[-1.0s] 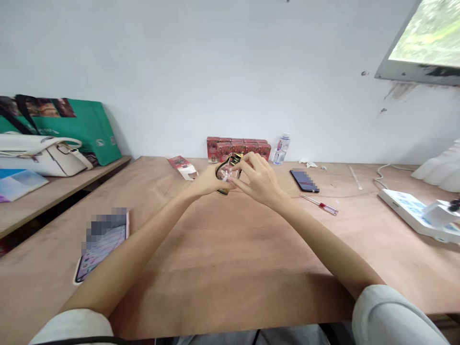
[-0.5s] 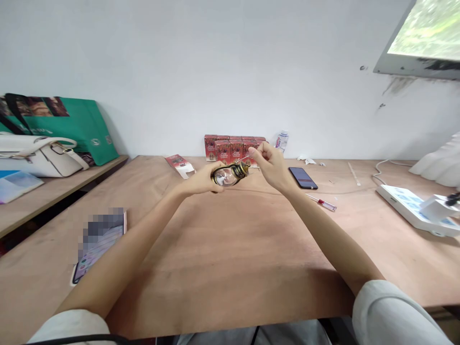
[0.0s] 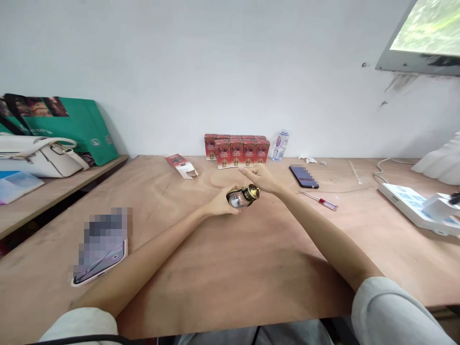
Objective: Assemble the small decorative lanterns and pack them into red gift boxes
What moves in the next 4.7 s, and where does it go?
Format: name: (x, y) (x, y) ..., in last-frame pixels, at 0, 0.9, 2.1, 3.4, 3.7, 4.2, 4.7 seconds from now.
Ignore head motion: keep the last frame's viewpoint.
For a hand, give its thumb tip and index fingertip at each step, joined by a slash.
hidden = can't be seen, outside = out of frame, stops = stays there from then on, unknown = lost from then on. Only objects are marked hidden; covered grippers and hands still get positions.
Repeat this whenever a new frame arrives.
black and bronze mini lantern: (242, 196) (218, 180) (220, 179) (219, 181) (217, 180) (221, 182) (212, 178)
left hand: (241, 211)/(244, 193) (221, 179)/(226, 183) (226, 180)/(231, 181) (214, 176)/(229, 178) (212, 176)/(226, 178) (222, 177)/(228, 180) (206, 172)/(218, 175)
right hand: (236, 167)/(258, 175) (257, 176)/(259, 177) (228, 192)/(229, 191) (240, 204)/(243, 189) (228, 191)/(229, 185) (232, 188)/(230, 190) (232, 204)/(229, 198)

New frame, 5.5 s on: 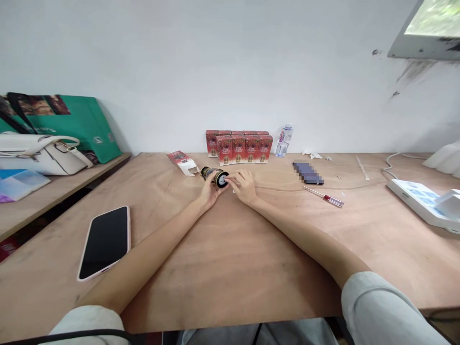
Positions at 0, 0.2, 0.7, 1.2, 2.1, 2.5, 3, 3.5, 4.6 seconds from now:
small white battery cover: (222, 180) (223, 180) (224, 180) (225, 181) (236, 181) stops
right hand: (227, 178)/(226, 179) (226, 179)/(225, 181) (226, 178)/(227, 181) (226, 178)/(226, 181) (238, 178)/(238, 180) (231, 192)/(233, 190) (232, 174)/(232, 176) (225, 181)/(225, 183) (221, 182)/(222, 181)

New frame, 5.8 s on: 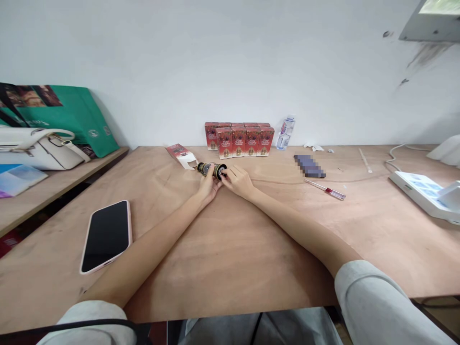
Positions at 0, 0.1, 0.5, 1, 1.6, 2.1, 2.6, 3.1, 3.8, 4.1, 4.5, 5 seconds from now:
black and bronze mini lantern: (213, 171) (213, 171) (213, 170) (210, 169) (212, 159) (230, 153) (232, 154) (235, 155) (231, 155) stops
red gift box with white flaps: (224, 142) (224, 142) (224, 142) (224, 142) (224, 142) (224, 142) (224, 142) (224, 142) (224, 142) (224, 142) (222, 135) (225, 125)
left hand: (215, 162)/(216, 167) (215, 163)/(216, 167) (213, 163)/(216, 168) (212, 162)/(213, 166) (221, 163)/(211, 157) (234, 164)/(226, 151) (233, 164)/(227, 150) (233, 166)/(227, 154) (234, 167)/(226, 156) (228, 167)/(221, 155) (214, 166)/(211, 158) (200, 163)/(202, 156)
right hand: (222, 175)/(222, 175) (222, 175)/(222, 175) (223, 175)/(222, 176) (234, 170)/(234, 170) (234, 175)/(235, 174) (240, 170)/(238, 170) (236, 177)/(236, 174) (233, 178)/(237, 172) (240, 175)/(237, 171) (247, 148)/(241, 139) (230, 137)/(224, 126) (223, 134)/(227, 116)

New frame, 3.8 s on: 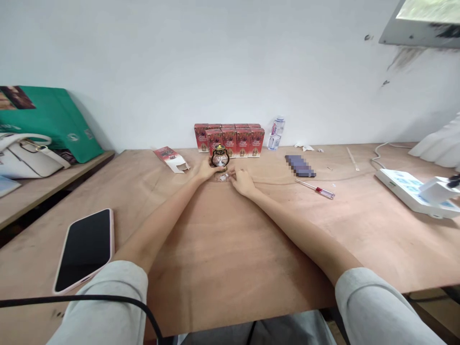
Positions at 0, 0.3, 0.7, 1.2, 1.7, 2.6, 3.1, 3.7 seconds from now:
flattened red gift box: (172, 159) (172, 159) (172, 159) (164, 155) (151, 155) (147, 161) stops
red gift box with white flaps: (214, 137) (214, 137) (209, 138) (211, 128) (212, 142) (218, 181) (220, 182) (216, 177)
left hand: (225, 169)/(217, 158) (219, 170)/(212, 158) (205, 169)/(202, 161) (190, 166)/(192, 159) (172, 162)/(166, 155) (214, 188)/(209, 168) (212, 184)/(211, 170) (211, 183)/(208, 166)
right hand: (231, 178)/(229, 174) (237, 150)/(232, 141) (220, 139)/(214, 128) (212, 136)/(217, 118) unknown

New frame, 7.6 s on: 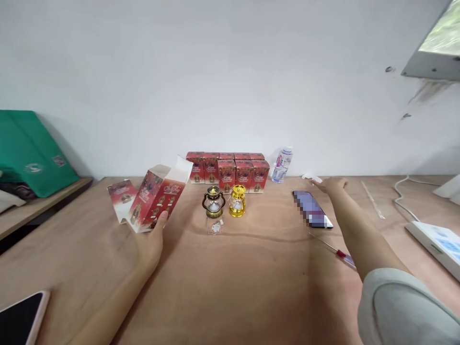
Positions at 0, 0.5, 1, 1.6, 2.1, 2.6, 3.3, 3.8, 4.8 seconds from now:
red gift box with white flaps: hidden (157, 199) (177, 204) (213, 250) (204, 246) (205, 245) (202, 243) (202, 257) (198, 234)
right hand: (312, 183)/(324, 190) (307, 182)/(309, 179) (324, 162)/(322, 154) (220, 252)/(213, 209) (242, 239)/(208, 219) (207, 269)/(187, 222) (224, 254)/(208, 252) (225, 276)/(222, 262) (207, 272)/(218, 229)

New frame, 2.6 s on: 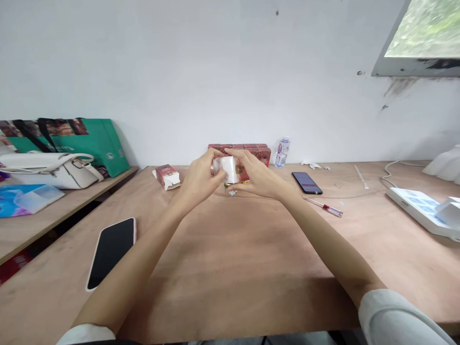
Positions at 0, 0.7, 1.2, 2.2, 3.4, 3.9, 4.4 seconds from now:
red gift box with white flaps: (231, 169) (229, 171) (231, 168) (229, 160) (229, 156) (231, 164) (229, 172)
left hand: (220, 172)/(225, 161) (226, 173)/(229, 165) (232, 168)/(231, 158) (233, 174)/(227, 149) (234, 169)/(223, 142) (235, 177)/(237, 154) (221, 173)/(236, 170)
right hand: (232, 184)/(224, 154) (240, 181)/(233, 173) (242, 179)/(241, 167) (234, 172)/(238, 158) (233, 167)/(230, 153) (232, 170)/(229, 160) (238, 169)/(230, 162)

